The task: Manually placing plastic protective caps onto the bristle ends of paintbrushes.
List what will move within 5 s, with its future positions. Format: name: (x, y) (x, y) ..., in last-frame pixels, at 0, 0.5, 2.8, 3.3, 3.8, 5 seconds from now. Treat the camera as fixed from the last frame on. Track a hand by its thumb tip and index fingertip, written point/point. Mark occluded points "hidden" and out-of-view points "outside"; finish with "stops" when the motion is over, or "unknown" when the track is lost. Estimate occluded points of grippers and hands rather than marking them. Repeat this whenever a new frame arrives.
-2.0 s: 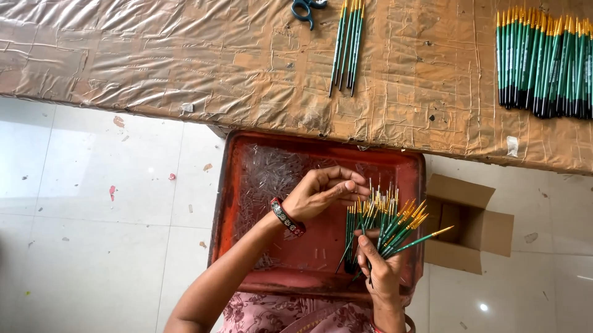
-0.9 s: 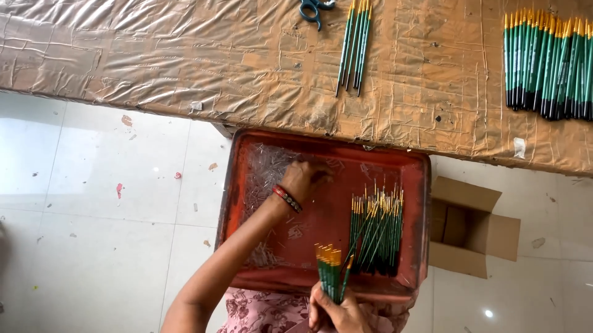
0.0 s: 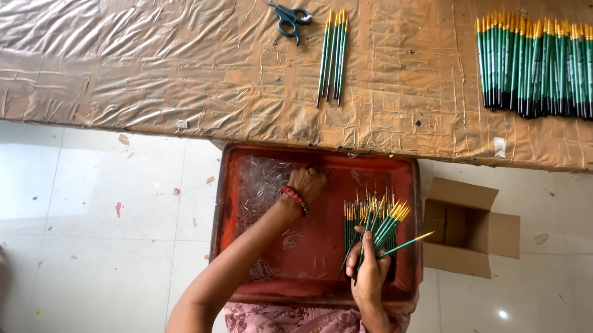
bunch of green paintbrushes: (381, 235) (392, 235) hidden hidden hidden (311, 239)
left hand: (316, 181)/(313, 183) (344, 170)/(347, 168) (307, 176)/(303, 173) (235, 169)/(233, 166) (269, 211)/(268, 206) (293, 212)/(294, 202)
right hand: (370, 233)/(355, 229) (383, 233)/(367, 232) unknown

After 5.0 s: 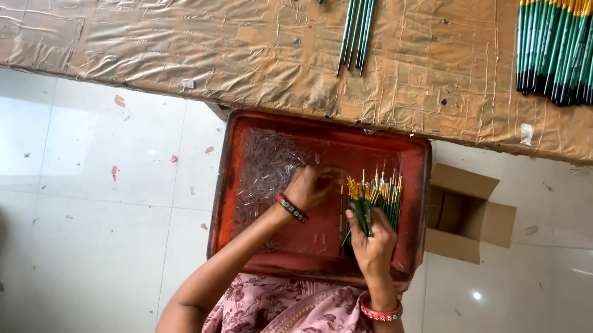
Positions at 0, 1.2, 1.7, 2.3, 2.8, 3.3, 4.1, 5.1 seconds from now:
bunch of green paintbrushes: (361, 211) (365, 204) (379, 218) (376, 218) (378, 208) (382, 209) (381, 215) (378, 210)
left hand: (339, 182)/(341, 172) (337, 182)/(337, 169) (345, 171)/(356, 170) (350, 178)/(347, 175) (294, 172)/(293, 165) (303, 185)/(304, 180) (344, 186)/(349, 180) (344, 189)/(344, 180)
right hand: (352, 212)/(355, 207) (356, 209)/(358, 207) (357, 222)/(357, 218) (356, 217)/(354, 213) (366, 213)/(371, 210) (366, 215)/(368, 203) (366, 217)/(359, 211) (366, 214)/(363, 205)

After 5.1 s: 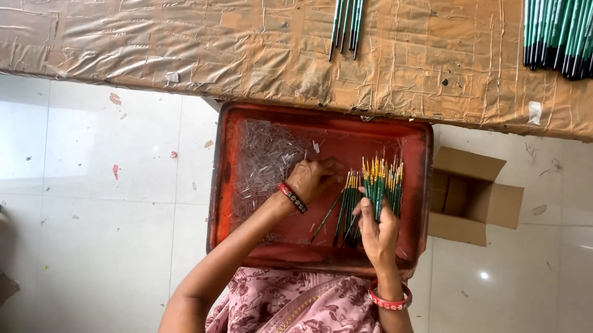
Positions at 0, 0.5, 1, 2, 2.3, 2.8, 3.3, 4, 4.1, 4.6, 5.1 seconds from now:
bunch of green paintbrushes: (375, 196) (380, 208) (364, 201) (377, 208) (386, 194) (380, 199) (374, 202) (374, 199) (373, 200) (374, 210) (376, 195)
left hand: (340, 177)/(340, 167) (346, 163)/(358, 159) (342, 174)/(342, 161) (349, 171)/(352, 170) (331, 156)/(323, 146) (297, 148)/(294, 140) (314, 151)/(309, 150) (322, 166)/(326, 161) (329, 169)/(336, 167) (342, 169)/(353, 169) (338, 177)/(340, 164)
right hand: (363, 201)/(360, 192) (357, 213)/(354, 209) (355, 201)/(354, 195) (357, 212)/(351, 207) (372, 196)/(377, 188) (364, 199)/(368, 186) (357, 203)/(359, 191) (366, 201)/(355, 194) (362, 204)/(352, 200) (359, 211)/(350, 210) (362, 199)/(360, 190)

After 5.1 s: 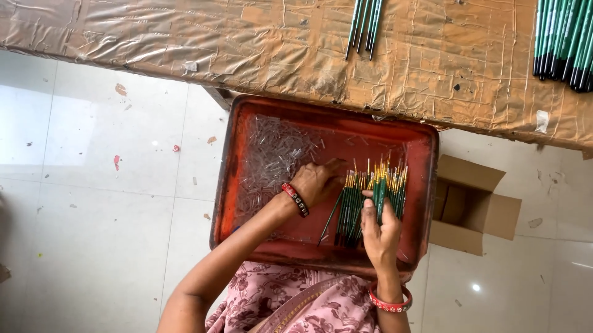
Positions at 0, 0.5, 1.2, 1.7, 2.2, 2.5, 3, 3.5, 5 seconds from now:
bunch of green paintbrushes: (380, 198) (382, 210) (376, 194) (379, 211) (368, 209) (376, 196) (385, 206) (378, 211) (399, 207)
left hand: (342, 178)/(345, 166) (351, 163)/(363, 163) (338, 179)/(346, 164) (349, 161)/(362, 161) (350, 166)/(356, 162) (342, 175)/(341, 164) (351, 172)/(359, 165) (355, 171)/(364, 171) (349, 179)/(353, 168)
right hand: (367, 201)/(364, 192) (361, 212)/(354, 208) (367, 199)/(364, 188) (360, 214)/(355, 210) (355, 208)/(349, 201) (367, 199)/(368, 187) (367, 207)/(362, 203) (364, 210)/(356, 204) (367, 209)/(367, 203)

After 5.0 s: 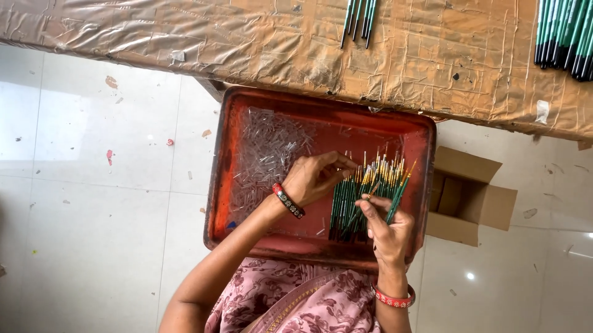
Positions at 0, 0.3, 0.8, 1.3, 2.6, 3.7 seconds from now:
bunch of green paintbrushes: (397, 202) (402, 203) (399, 196) (383, 190) (379, 195) (365, 193)
left hand: (346, 174)/(350, 163) (331, 165)/(337, 157) (298, 140)/(301, 130) (296, 142)/(296, 139) (351, 154)/(364, 152) (353, 154)/(365, 150)
right hand: (364, 204)/(364, 198) (371, 209)/(368, 202) (381, 196)/(383, 185) (373, 197)/(367, 190) (367, 203)/(356, 199) (364, 205)/(357, 199)

